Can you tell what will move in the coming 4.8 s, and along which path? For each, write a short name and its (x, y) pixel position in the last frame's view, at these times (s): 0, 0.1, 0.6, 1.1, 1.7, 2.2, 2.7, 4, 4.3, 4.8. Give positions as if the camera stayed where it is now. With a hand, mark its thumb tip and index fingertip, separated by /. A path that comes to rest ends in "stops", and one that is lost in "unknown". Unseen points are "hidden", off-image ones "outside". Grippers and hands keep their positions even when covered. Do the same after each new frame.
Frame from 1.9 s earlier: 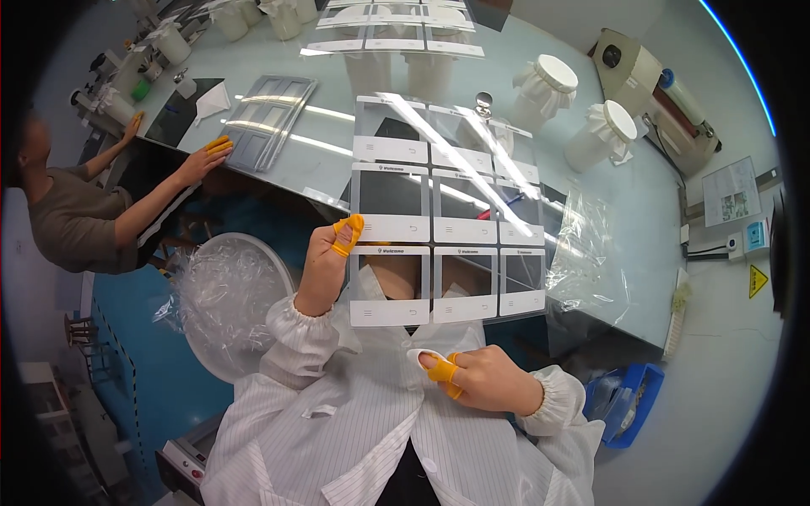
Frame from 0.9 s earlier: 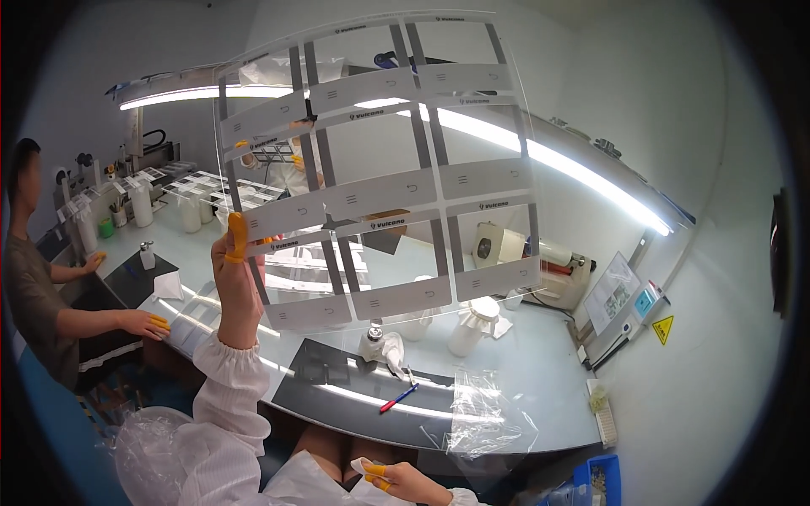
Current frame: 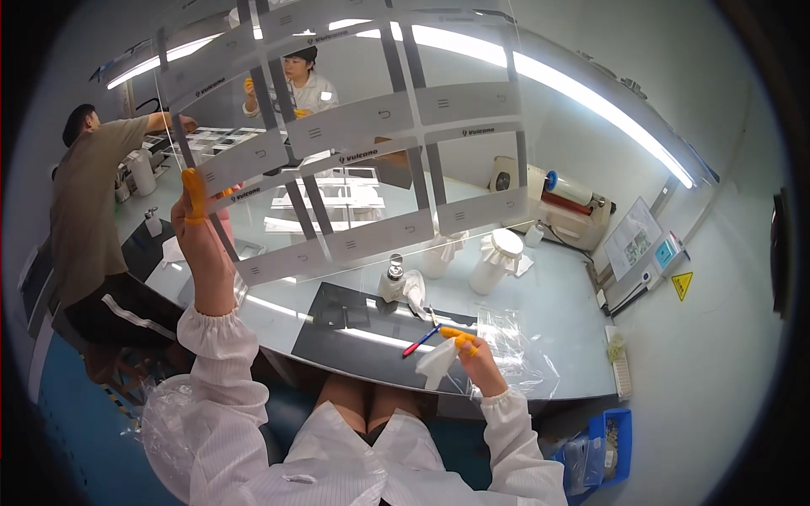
clear glass panel with nine printed frames: (339, 126) (335, 122) (314, 94) (318, 92) (330, 104) (339, 118) (331, 111) (346, 118) stops
white wiping cloth: (438, 361) (441, 333) (400, 287) (404, 283) (524, 226) (505, 254) (597, 203) (523, 240) (553, 236) (557, 238)
left hand: (182, 195)/(203, 182) (177, 195)/(198, 179) (161, 189)/(168, 172) (167, 186)/(169, 169) (183, 184)/(187, 167) (184, 179)/(199, 161) (171, 183)/(178, 158) (185, 186)/(191, 166) (188, 183)/(199, 163) (192, 177)/(205, 158)
right hand: (458, 342)/(445, 337) (475, 313)/(459, 311) (401, 284)/(405, 274) (410, 276)/(412, 268) (603, 216)/(546, 217) (600, 246)/(554, 222) (605, 228)/(596, 175) (601, 203)/(551, 198) (599, 216)/(554, 197) (607, 222)/(557, 201)

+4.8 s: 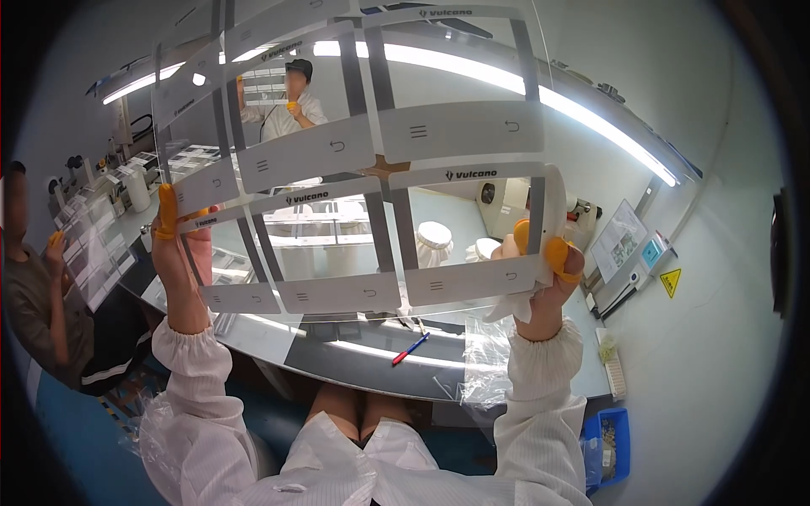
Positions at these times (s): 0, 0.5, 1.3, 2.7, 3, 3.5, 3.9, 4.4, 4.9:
clear glass panel with nine printed frames: (319, 145) (317, 145) (325, 150) (241, 140) (236, 137) (237, 140) (230, 146) (236, 169) (207, 134)
white wiping cloth: (532, 263) (522, 274) (527, 236) (490, 239) (405, 213) (392, 318) (349, 317) (329, 352) (329, 352)
small metal blade: (421, 325) (421, 325) (421, 325) (421, 325) (421, 325) (421, 325) (421, 325) (421, 325) (404, 322)
left hand: (165, 209)/(177, 190) (169, 209)/(177, 188) (152, 214)/(165, 198) (248, 294)/(264, 264) (241, 280)/(258, 255) (235, 277)/(256, 256) (233, 282)/(253, 263) (231, 297)/(250, 283) (207, 278)/(234, 264)
right hand: (585, 244)/(531, 225) (586, 253)/(519, 220) (548, 225)/(525, 198) (504, 244)/(507, 209) (394, 259)/(389, 225) (394, 275)/(377, 269) (351, 304)/(332, 287) (375, 346)/(378, 338) (409, 324)/(409, 322)

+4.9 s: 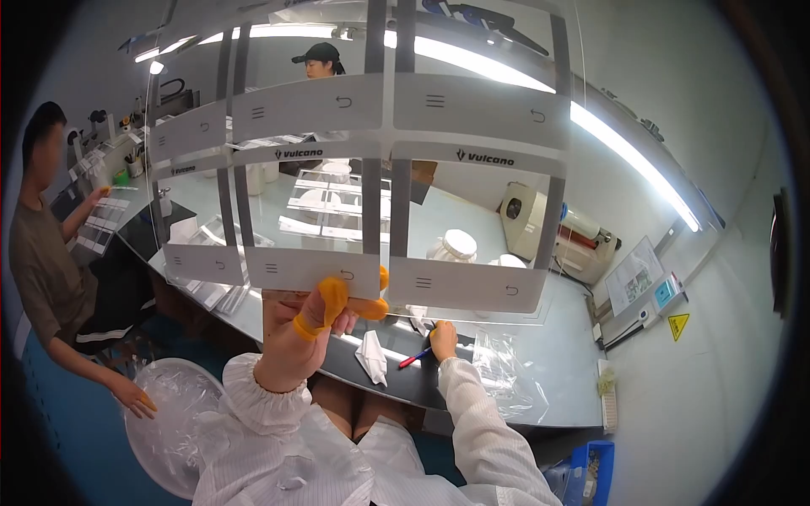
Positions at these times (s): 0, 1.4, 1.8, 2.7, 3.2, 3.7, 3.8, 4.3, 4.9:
clear glass panel with nine printed frames: (323, 114) (386, 103) (386, 108) (384, 112) (375, 112) stops
small metal blade: (430, 325) (574, 292) (573, 299) (571, 303) (599, 301) (584, 295) (574, 296) (575, 296) (583, 295)
left hand: (310, 305)/(343, 287) (351, 346)/(366, 301) (351, 349)/(369, 303) (347, 348)/(373, 296) (356, 347)/(362, 289) (352, 348)/(356, 281) unknown
right hand: (438, 329)/(438, 327) (606, 332)/(572, 282) (600, 337)/(565, 288) (597, 336)/(561, 285) (592, 345)/(634, 322) (568, 336)/(615, 317) (562, 348)/(608, 315) (562, 351)/(605, 311) (566, 346)/(608, 313)

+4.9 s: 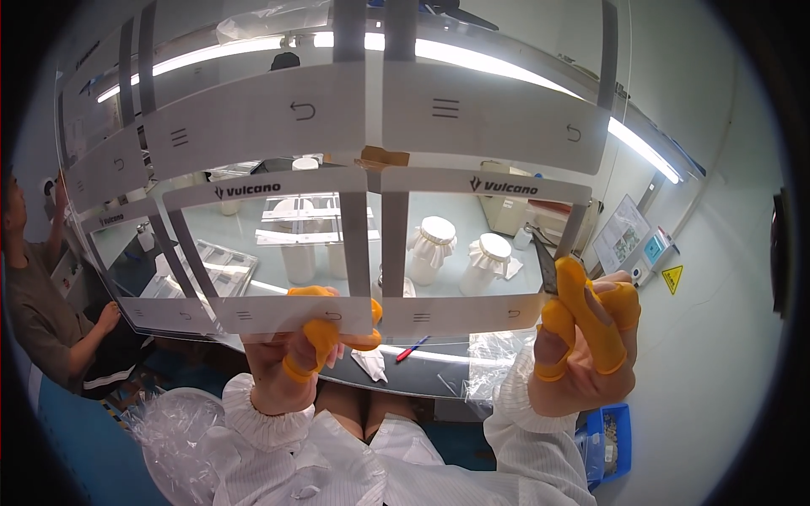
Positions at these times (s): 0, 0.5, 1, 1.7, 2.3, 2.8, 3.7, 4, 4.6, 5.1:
clear glass panel with nine printed frames: (286, 121) (281, 125) (282, 125) (281, 128) (285, 129) (243, 145) (220, 174) (221, 161) (207, 85) (229, 82)
white wiping cloth: (371, 364) (371, 364) (371, 364) (371, 364) (371, 364) (371, 364) (359, 354) (379, 333) (377, 297) (389, 299)
small metal blade: (545, 267) (542, 270) (542, 270) (539, 271) (528, 275) (567, 243) hidden hidden (392, 342) (392, 342)
left hand: (301, 359)/(298, 295) (298, 364)/(291, 300) (297, 371)/(282, 302) (296, 365)/(292, 299) (297, 360)/(293, 293) (277, 340)/(278, 297) (254, 326)/(268, 309) (247, 313)/(262, 293) (244, 300)/(257, 255) (248, 298)/(258, 257)
right hand: (523, 329)/(568, 285) (522, 322)/(566, 287) (520, 319)/(562, 290) (518, 322)/(560, 291) (516, 325)/(555, 295) (556, 289)/(575, 258) (357, 334)/(358, 331) (398, 308)/(389, 305) (386, 288)/(388, 279) (389, 280)/(389, 271)

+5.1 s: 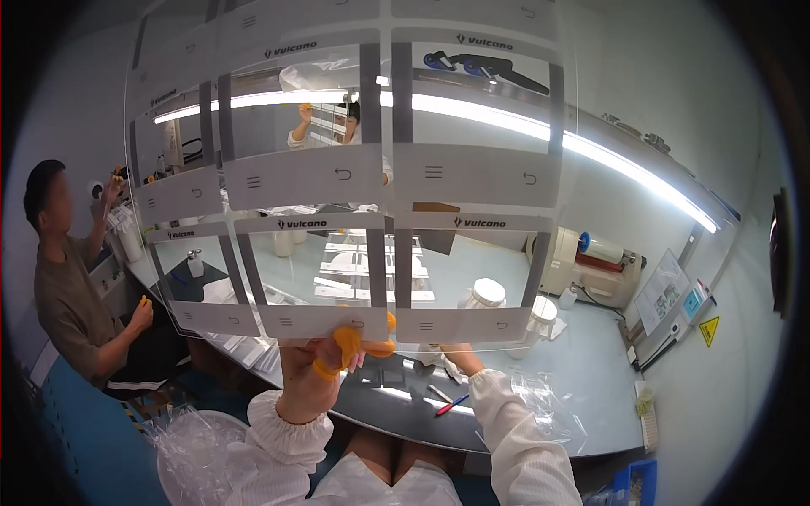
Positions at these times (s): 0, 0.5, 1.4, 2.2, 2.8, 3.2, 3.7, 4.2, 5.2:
clear glass panel with nine printed frames: (316, 158) (317, 173) (306, 206) (335, 223) (326, 221) (324, 212) (326, 213) (347, 216) (453, 218)
white wiping cloth: (433, 354) (564, 282) (423, 367) (422, 381) (427, 353) (429, 354) (539, 320) (476, 365) (497, 363)
left hand: (327, 353)/(337, 318) (327, 372)/(339, 333) (333, 396)/(348, 361) (348, 377)/(360, 353) (346, 378)/(362, 357) (340, 373)/(354, 350) (344, 379)/(353, 350) (351, 374)/(371, 348) (437, 382)/(455, 356)
right hand: (435, 337)/(436, 328) (542, 339)/(572, 287) (453, 422)/(442, 393) (440, 379)/(439, 380) (443, 338)/(443, 338) (435, 346)/(436, 334) (520, 324)/(533, 296) (477, 402)/(471, 372) (501, 394)/(501, 363)

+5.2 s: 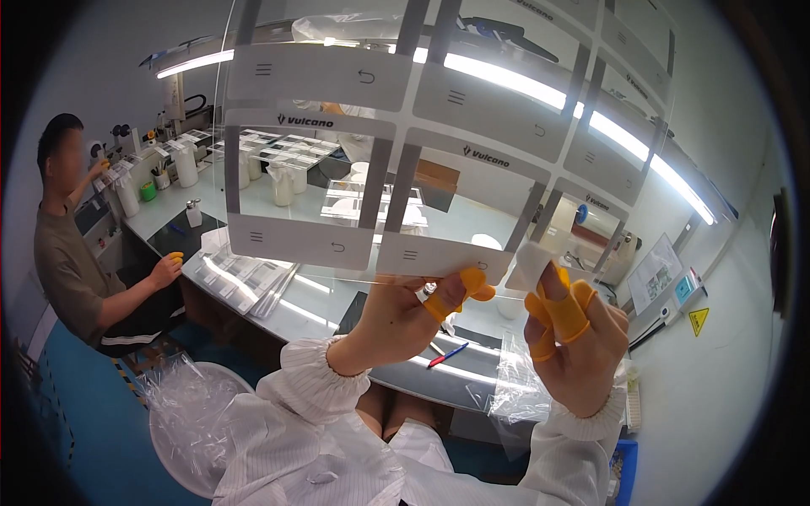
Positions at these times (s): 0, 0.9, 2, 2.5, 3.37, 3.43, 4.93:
clear glass panel with nine printed frames: (487, 111) (513, 129) (510, 128) (517, 138) (582, 206) (582, 207) (518, 227)
white wiping cloth: (529, 268) (432, 272) (561, 212) (430, 380) (554, 219) (554, 218) (458, 378)
left hand: (460, 291)/(479, 266) (478, 312)/(476, 282) (482, 288)/(489, 272) (476, 289)/(485, 277) (518, 352)/(527, 338) (519, 353)/(529, 338) (459, 298)/(454, 285)
right hand: (527, 314)/(534, 268) (461, 324)/(455, 297) (535, 270)/(550, 223) (463, 398)/(446, 374) (585, 245)/(542, 238) (584, 252)/(548, 244) unknown

